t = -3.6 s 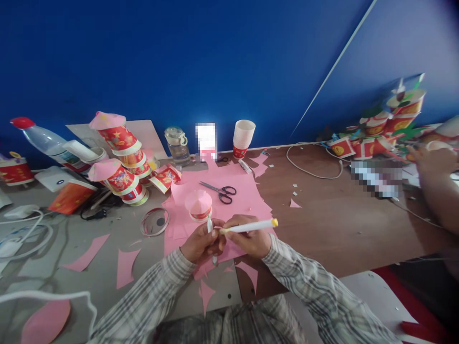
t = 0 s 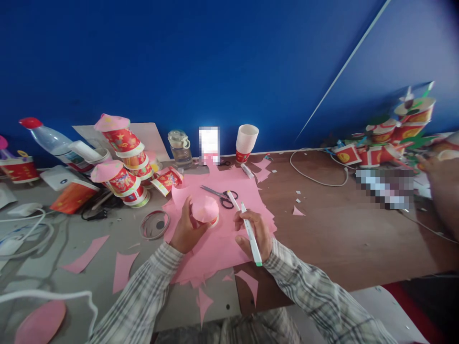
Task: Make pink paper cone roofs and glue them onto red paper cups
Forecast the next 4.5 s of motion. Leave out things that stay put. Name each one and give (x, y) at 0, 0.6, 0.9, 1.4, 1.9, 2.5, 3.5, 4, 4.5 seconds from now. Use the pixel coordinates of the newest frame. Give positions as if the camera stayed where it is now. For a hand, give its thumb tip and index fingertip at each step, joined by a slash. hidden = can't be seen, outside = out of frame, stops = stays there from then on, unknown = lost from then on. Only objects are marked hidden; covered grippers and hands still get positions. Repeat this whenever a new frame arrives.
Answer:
white marker with green end: (252, 238) (236, 249) (233, 248) (246, 246) (236, 239) (236, 241) hidden hidden (242, 236)
left hand: (209, 224)/(191, 198) (212, 229)/(196, 199) (215, 231)/(198, 200) (215, 230)/(194, 198) (212, 230)/(195, 200) (213, 230)/(197, 200) stops
right hand: (233, 240)/(238, 219) (220, 258)/(219, 236) (219, 259)/(217, 235) (234, 252)/(224, 221) (226, 241)/(219, 226) (228, 241)/(218, 229) unknown

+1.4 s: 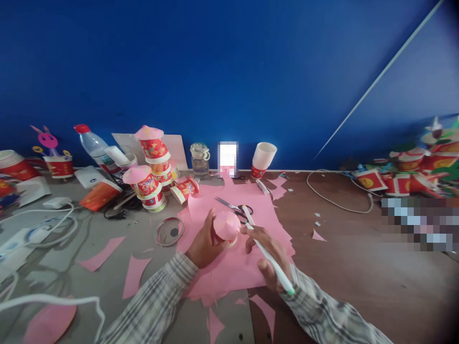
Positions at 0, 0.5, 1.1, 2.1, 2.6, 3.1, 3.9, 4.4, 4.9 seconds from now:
white marker with green end: (272, 262) (260, 254) (259, 256) hidden hidden (267, 250) (255, 258) (241, 285) (256, 258)
small red paper cup with pink cone roof: (226, 227) (228, 227) (228, 227) (231, 225) (231, 227) (228, 226) (228, 225) (215, 247) (229, 225)
left hand: (231, 242)/(213, 207) (228, 242)/(214, 208) (230, 242)/(215, 209) (232, 242)/(219, 209) (231, 242)/(219, 211) (231, 242)/(218, 210) (230, 243)/(218, 210) (220, 251)/(214, 218) (228, 242)/(217, 210)
right hand: (258, 267)/(249, 233) (248, 254)/(242, 237) (248, 256)/(240, 240) unknown

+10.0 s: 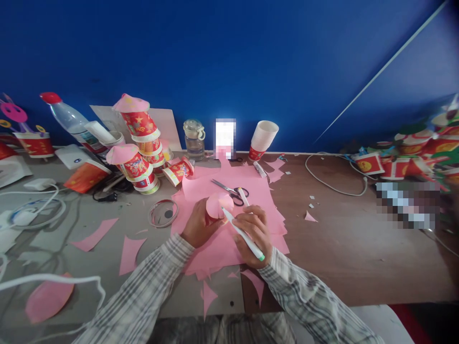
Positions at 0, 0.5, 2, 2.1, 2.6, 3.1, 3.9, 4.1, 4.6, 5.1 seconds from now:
white marker with green end: (244, 235) (245, 236) (241, 244) (241, 244) (241, 241) (241, 240) (243, 240) (243, 239) (248, 235) (247, 234)
left hand: (224, 219)/(215, 197) (223, 220)/(215, 199) (223, 222)/(208, 196) (223, 222)/(209, 196) (222, 221)/(212, 198) (222, 220)/(211, 199) (216, 223)/(209, 195) (219, 221)/(212, 196) (220, 229)/(212, 196) (225, 235)/(213, 196)
right hand: (236, 234)/(232, 223) (238, 235)/(234, 224) (233, 243)/(229, 233) (233, 242)/(228, 233) (234, 240)/(228, 229) (234, 240)/(229, 230) (235, 239)/(231, 229) (235, 238)/(231, 229) (240, 236)/(236, 222) (239, 236)/(235, 223)

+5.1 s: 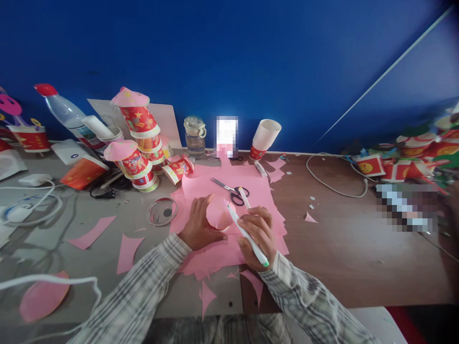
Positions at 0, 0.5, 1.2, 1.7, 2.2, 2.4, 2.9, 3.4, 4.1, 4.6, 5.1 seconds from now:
white marker with green end: (248, 236) (249, 236) (250, 249) (251, 248) (246, 263) (251, 245) (249, 252) (249, 248) stops
small red paper cup with pink cone roof: (219, 214) (222, 215) (221, 214) (223, 215) (218, 225) (222, 210) (222, 216) (221, 214) (222, 214) (221, 213) hidden
left hand: (225, 236)/(214, 196) (219, 229)/(219, 200) (225, 231)/(220, 207) (224, 232)/(220, 206) (222, 231)/(216, 205) (222, 229)/(218, 205) stops
right hand: (240, 237)/(237, 224) (240, 238)/(237, 224) (239, 244)/(235, 236) (239, 244)/(235, 236) (237, 246)/(232, 239) (241, 246)/(234, 239) (239, 243)/(234, 236) stops

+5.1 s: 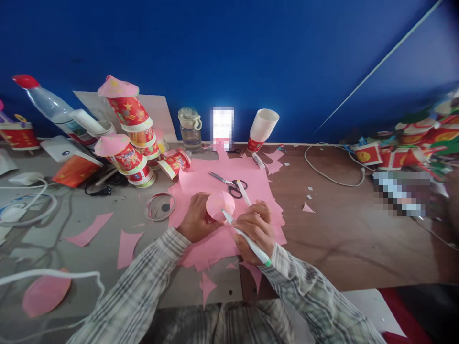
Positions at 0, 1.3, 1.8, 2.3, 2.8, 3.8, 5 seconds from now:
white marker with green end: (247, 239) (248, 240) (248, 240) (249, 239) (248, 243) (264, 197) (251, 190)
small red paper cup with pink cone roof: hidden (220, 207) (220, 207) (220, 207) (221, 207) (214, 203) (214, 197)
right hand: (237, 234)/(234, 226) (238, 233)/(233, 226) (237, 233)/(233, 227) (237, 231)/(234, 224) (235, 235)/(233, 230) (248, 201)/(254, 178) (246, 196)/(244, 185)

